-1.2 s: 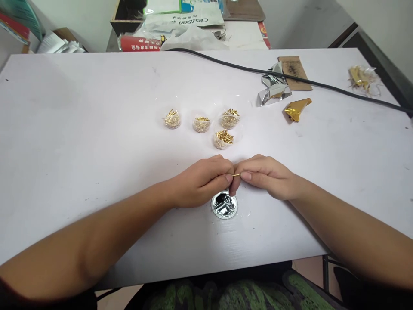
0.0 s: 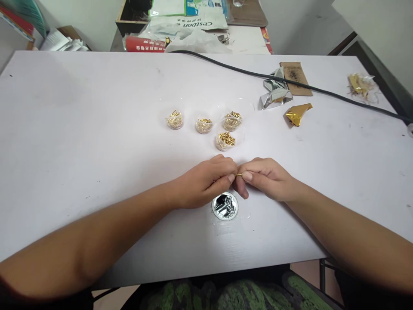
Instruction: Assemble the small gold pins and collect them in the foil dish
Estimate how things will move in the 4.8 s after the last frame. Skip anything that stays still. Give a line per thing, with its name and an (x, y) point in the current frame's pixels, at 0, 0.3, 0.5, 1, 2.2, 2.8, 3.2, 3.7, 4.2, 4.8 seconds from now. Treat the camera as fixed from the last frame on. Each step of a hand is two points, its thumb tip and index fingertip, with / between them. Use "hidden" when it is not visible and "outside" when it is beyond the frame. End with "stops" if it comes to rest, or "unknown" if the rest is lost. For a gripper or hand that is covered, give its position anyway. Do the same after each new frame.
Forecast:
left hand: (234, 176)/(236, 194) (234, 177)/(236, 195) (235, 176)/(237, 194) (236, 176)/(236, 194) (237, 176)/(237, 194) (235, 178)/(230, 191) (233, 185)/(233, 198) (236, 184)/(232, 201) (238, 184)/(244, 203) (240, 183)/(239, 200)

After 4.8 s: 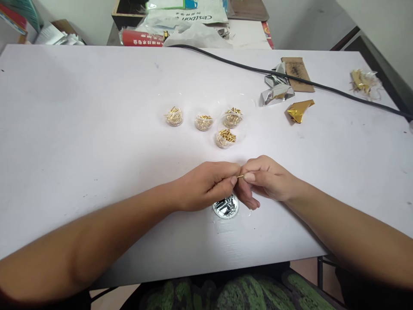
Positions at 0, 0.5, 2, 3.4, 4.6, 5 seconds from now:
thin gold pin: (241, 177) (240, 176) (239, 152) (232, 153) (224, 161) (222, 164)
small gold pin insert: hidden hidden hidden (229, 151) (221, 158) (218, 162)
left hand: (242, 181)/(241, 199) (241, 182)/(240, 197) (202, 110)/(206, 117) (229, 153)/(225, 156) (226, 156)/(215, 159) (201, 161)/(211, 164)
right hand: (242, 176)/(248, 198) (242, 178)/(247, 198) (244, 157)/(233, 154) (235, 163)/(230, 158) (226, 164)/(223, 166) (229, 165)/(222, 169)

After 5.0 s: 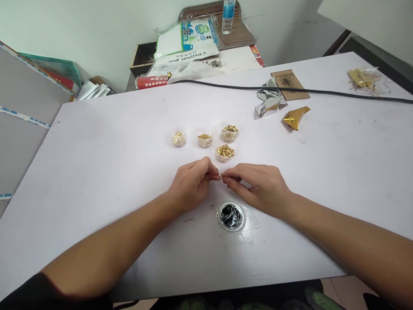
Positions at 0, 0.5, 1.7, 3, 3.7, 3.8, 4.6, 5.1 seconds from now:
left hand: (204, 176)/(212, 179) (205, 176)/(212, 182) (214, 175)/(214, 189) (225, 169)/(218, 182) (228, 170)/(219, 186) (230, 172)/(219, 187) (233, 173)/(219, 188) (233, 174)/(220, 187)
right hand: (227, 178)/(222, 182) (228, 178)/(221, 182) (224, 180)/(222, 186) (226, 171)/(231, 184) (227, 167)/(235, 193) (226, 168)/(234, 194) (225, 168)/(237, 193) (224, 169)/(238, 193)

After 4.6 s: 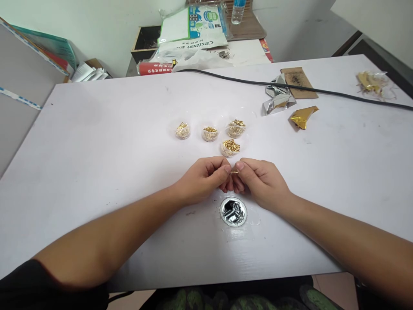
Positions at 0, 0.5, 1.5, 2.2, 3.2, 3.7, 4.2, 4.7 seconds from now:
thin gold pin: (235, 172) (235, 173) (233, 172) (233, 167) (235, 162) (234, 160) (236, 170) (236, 169)
left hand: (242, 167)/(224, 183) (242, 168)/(226, 181) (235, 171)/(224, 181) (234, 172)/(224, 181) (234, 160)/(223, 174) (235, 161)/(225, 168) (229, 168)/(227, 179) (236, 165)/(227, 178)
right hand: (235, 162)/(243, 188) (234, 162)/(244, 189) (230, 166)/(243, 188) (231, 164)/(245, 184) (232, 158)/(241, 182) (237, 159)/(232, 162) (234, 162)/(242, 160) (236, 161)/(247, 162)

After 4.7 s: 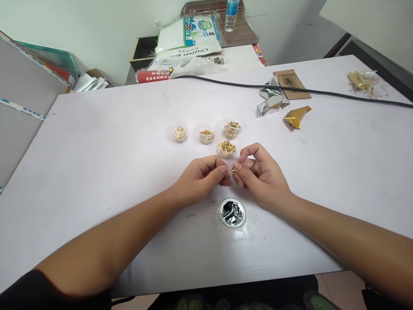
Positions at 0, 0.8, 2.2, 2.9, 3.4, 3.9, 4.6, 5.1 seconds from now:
left hand: (232, 166)/(224, 179) (235, 168)/(225, 178) (228, 175)/(224, 184) (230, 169)/(223, 179) (227, 173)/(222, 178) stops
right hand: (231, 162)/(242, 163) (232, 163)/(248, 168) (226, 164)/(248, 173) (237, 174)/(239, 186) (235, 169)/(238, 187) (237, 172)/(242, 187) (236, 174)/(247, 187) (233, 174)/(246, 186)

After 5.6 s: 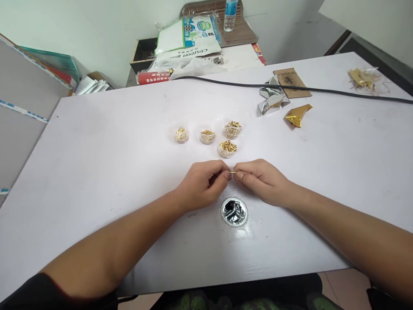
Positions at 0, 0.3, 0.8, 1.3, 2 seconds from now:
thin gold pin: (234, 173) (233, 174) (233, 174) (233, 174) (196, 125)
left hand: (228, 175)/(228, 183) (227, 177)/(224, 186) (228, 177)/(223, 186) (227, 177)/(221, 187) (185, 131)/(187, 143)

